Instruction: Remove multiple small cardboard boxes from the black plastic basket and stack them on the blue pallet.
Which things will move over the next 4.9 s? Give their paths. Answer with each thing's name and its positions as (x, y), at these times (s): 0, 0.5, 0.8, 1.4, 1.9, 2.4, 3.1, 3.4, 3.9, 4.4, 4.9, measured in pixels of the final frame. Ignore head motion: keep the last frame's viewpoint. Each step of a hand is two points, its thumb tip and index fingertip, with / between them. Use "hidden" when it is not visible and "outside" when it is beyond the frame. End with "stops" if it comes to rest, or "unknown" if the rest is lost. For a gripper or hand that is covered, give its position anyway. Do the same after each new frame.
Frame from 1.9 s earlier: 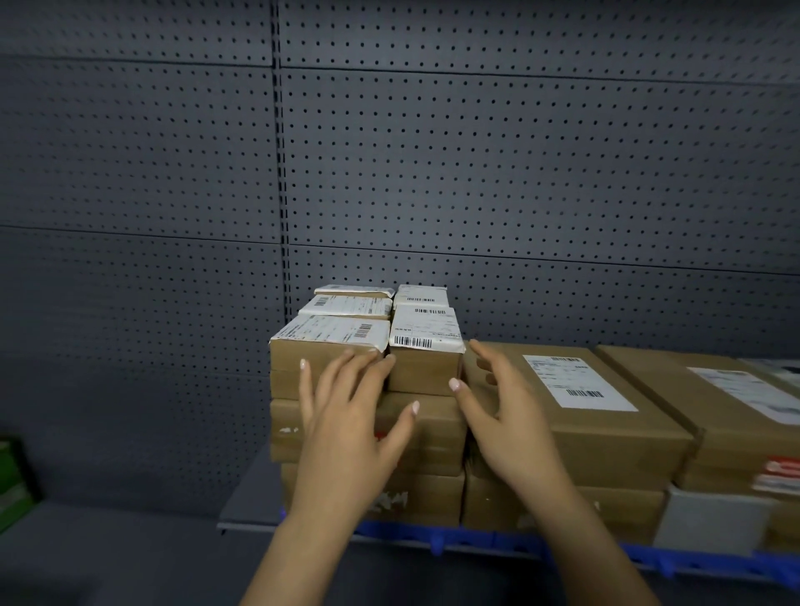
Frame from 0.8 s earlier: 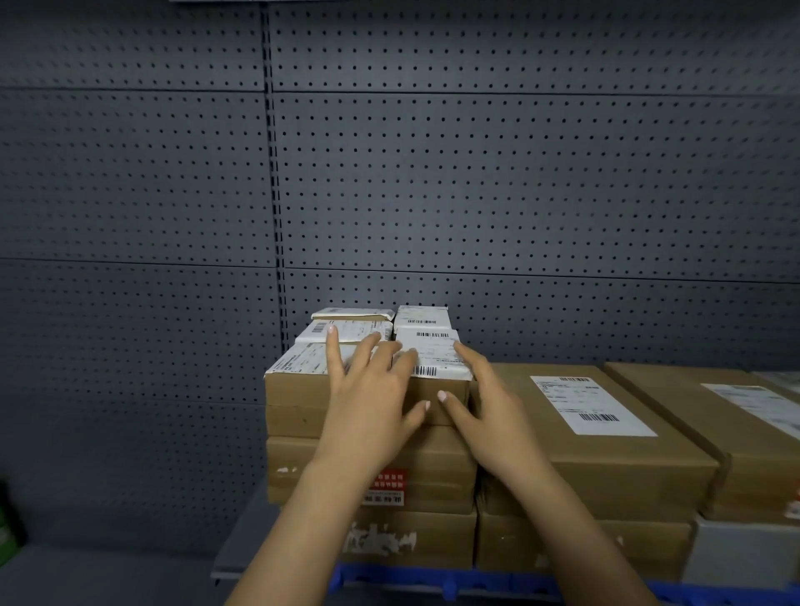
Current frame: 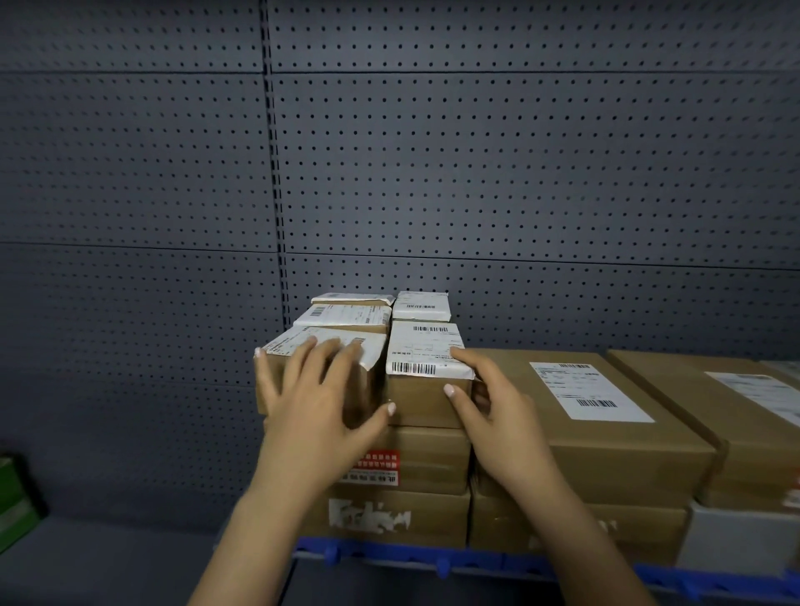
left hand: (395, 401)/(362, 339) (393, 415)/(370, 338) (391, 413)/(371, 338) (391, 456)/(366, 382) outside unknown
right hand: (449, 386)/(449, 347) (449, 387)/(448, 348) (443, 391)/(453, 343) (460, 424)/(465, 376) outside/(256, 586) unknown

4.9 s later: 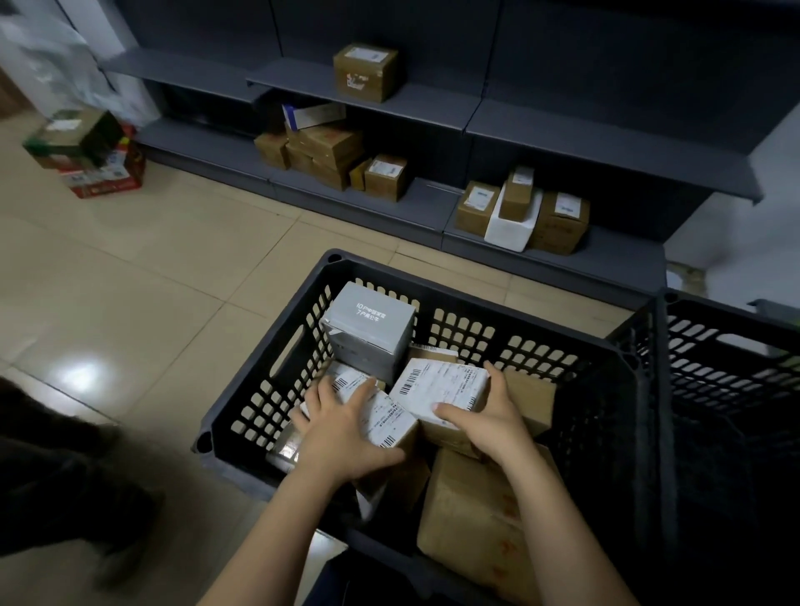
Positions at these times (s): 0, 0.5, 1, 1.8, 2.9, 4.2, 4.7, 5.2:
small cardboard box with barcode label: (375, 422) (432, 402) (588, 316) hidden hidden hidden hidden hidden
small cardboard box with large shipping label: (441, 397) (516, 371) (762, 328) hidden hidden hidden hidden hidden
left hand: (404, 450)/(372, 372) (470, 456)/(443, 346) (609, 417)/(640, 255) unknown
right hand: (436, 407)/(483, 361) (498, 417)/(563, 360) (689, 392)/outside unknown

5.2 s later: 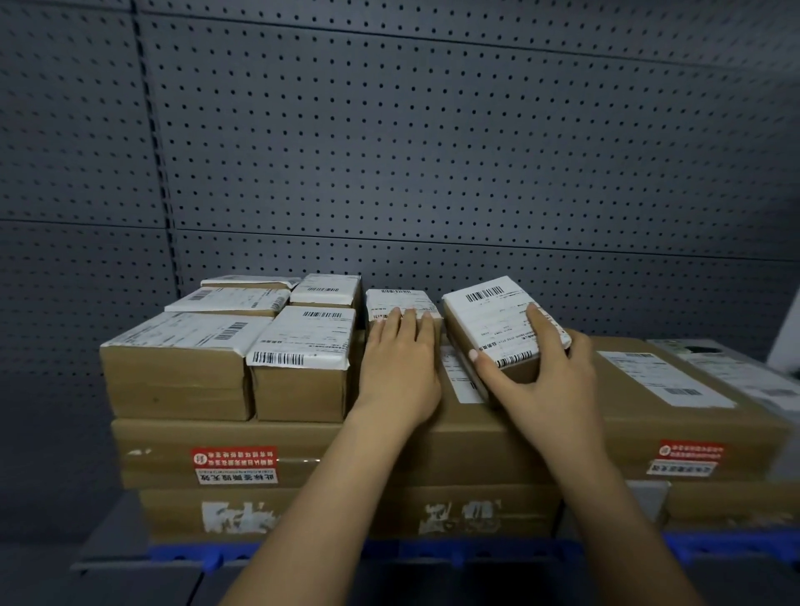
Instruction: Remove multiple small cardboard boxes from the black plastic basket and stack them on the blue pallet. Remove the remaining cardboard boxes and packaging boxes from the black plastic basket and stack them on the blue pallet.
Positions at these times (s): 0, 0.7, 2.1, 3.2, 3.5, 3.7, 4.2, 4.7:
small cardboard box with barcode label: (402, 319) (392, 305) (392, 305) (392, 305) (392, 305) (392, 305) (392, 305) hidden
small cardboard box with large shipping label: (502, 332) (474, 373) (399, 363) (399, 361) (400, 362) (399, 359) (399, 359) hidden
left hand: (430, 350)/(426, 298) (470, 377)/(465, 332) (346, 385)/(337, 333) (323, 384)/(336, 332) (321, 397)/(333, 341) (308, 410)/(311, 356) outside unknown
right hand: (480, 352)/(534, 304) (514, 364)/(507, 330) (389, 395)/(428, 323) (384, 419)/(427, 326) (384, 416)/(432, 318) (369, 424)/(388, 338) outside/(111, 571) unknown

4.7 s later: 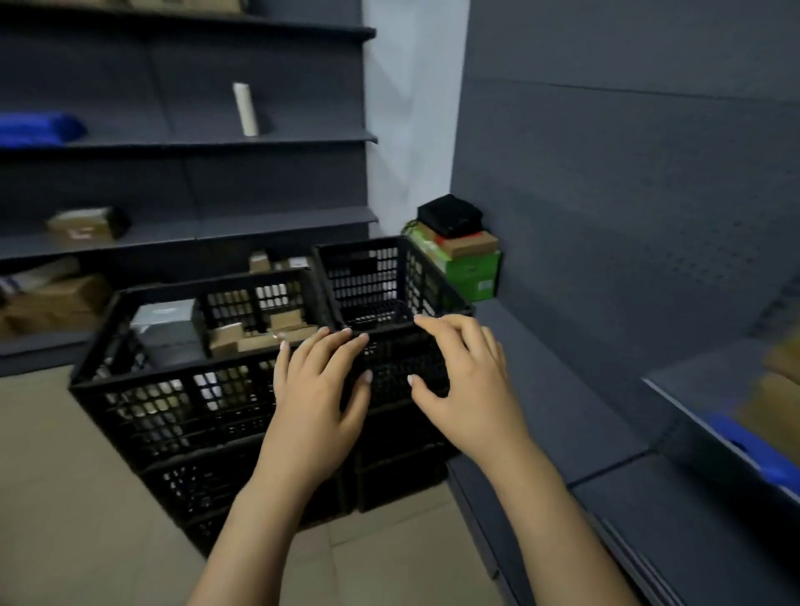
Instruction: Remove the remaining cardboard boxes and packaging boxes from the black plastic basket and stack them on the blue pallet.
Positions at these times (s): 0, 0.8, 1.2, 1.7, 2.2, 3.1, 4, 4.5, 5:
large cardboard box with red-printed tape: (275, 340) (275, 340) (275, 340) (265, 335) (261, 325) (242, 292) (383, 246) (586, 202) outside
left hand: (367, 372)/(365, 335) (216, 300)/(211, 281) (238, 314)/(231, 305) (256, 336)/(254, 322) (256, 323)/(250, 307) (226, 317)/(231, 270) (344, 310)/(355, 249) (497, 271)/(525, 210) (737, 311)/outside
right hand: (412, 373)/(417, 315) (253, 297)/(246, 265) (261, 306)/(256, 284) (272, 331)/(267, 311) (276, 336)/(268, 300) (254, 311)/(244, 268) (398, 321)/(383, 246) (583, 308)/(574, 217) outside

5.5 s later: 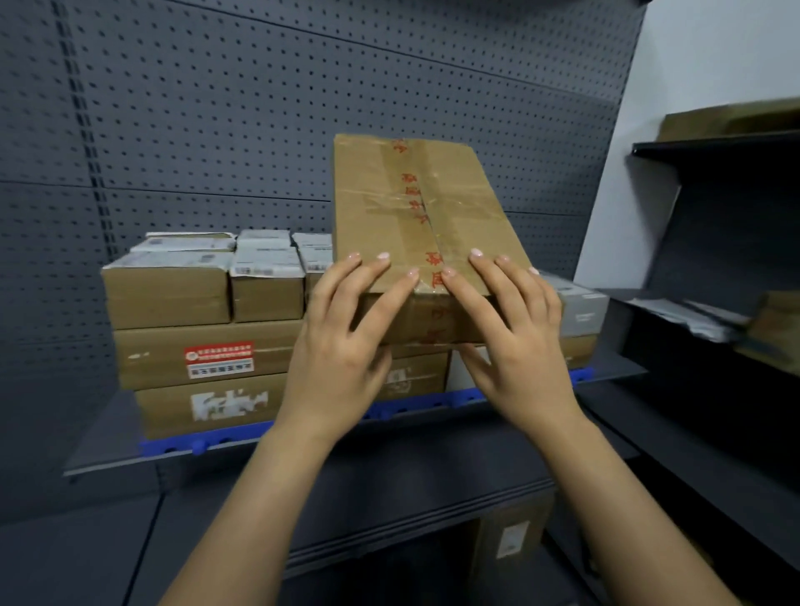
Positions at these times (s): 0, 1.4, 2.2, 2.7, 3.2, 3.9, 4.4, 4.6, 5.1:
large cardboard box with red-printed tape: (425, 237) (426, 266) (413, 264) (421, 266) (421, 266) (421, 266) hidden hidden hidden
left hand: (378, 341)/(403, 268) (430, 301)/(417, 256) (402, 302)/(378, 253) (409, 308)/(386, 262) (399, 357)/(363, 319) (361, 383)/(318, 340) outside unknown
right hand: (474, 341)/(456, 265) (454, 311)/(443, 249) (439, 308)/(428, 245) (424, 313)/(416, 259) (412, 305)/(405, 262) (360, 358)/(346, 315) outside unknown

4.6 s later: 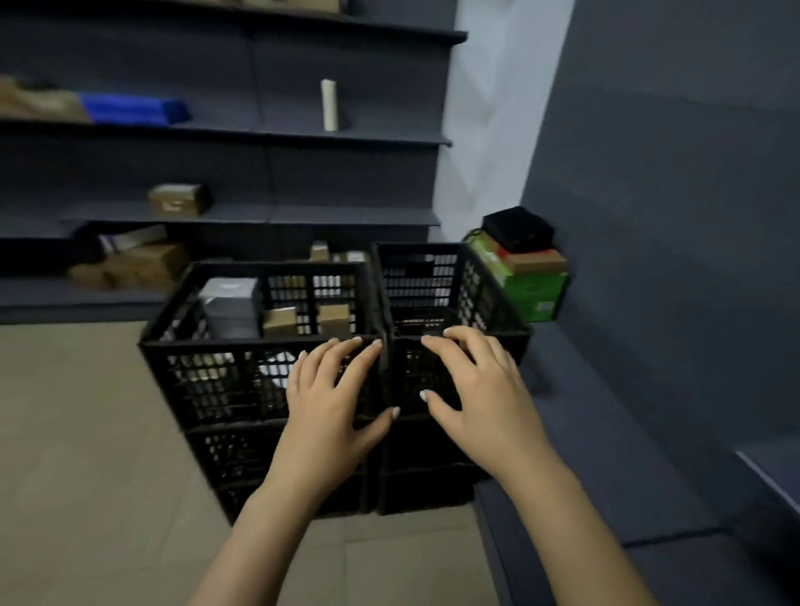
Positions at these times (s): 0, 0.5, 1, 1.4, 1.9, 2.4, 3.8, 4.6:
small brown box with white-labeled face: (280, 321) (280, 321) (280, 321) (280, 321) (280, 321) (278, 322) (288, 326) (357, 222)
small tan cardboard box: (332, 320) (332, 320) (332, 320) (332, 320) (332, 320) (329, 322) (321, 320) (402, 243)
left hand: (398, 409)/(378, 344) (275, 333)/(253, 299) (263, 280)/(244, 258) (279, 285)/(273, 264) (294, 313)/(294, 295) (287, 327)/(289, 307) (281, 340)/(296, 310) (345, 254)/(362, 209)
right hand: (424, 391)/(425, 337) (294, 317)/(284, 284) (278, 271)/(271, 247) (285, 286)/(284, 267) (317, 310)/(317, 299) (326, 335)/(325, 319) (329, 331)/(321, 310) (385, 267)/(389, 226)

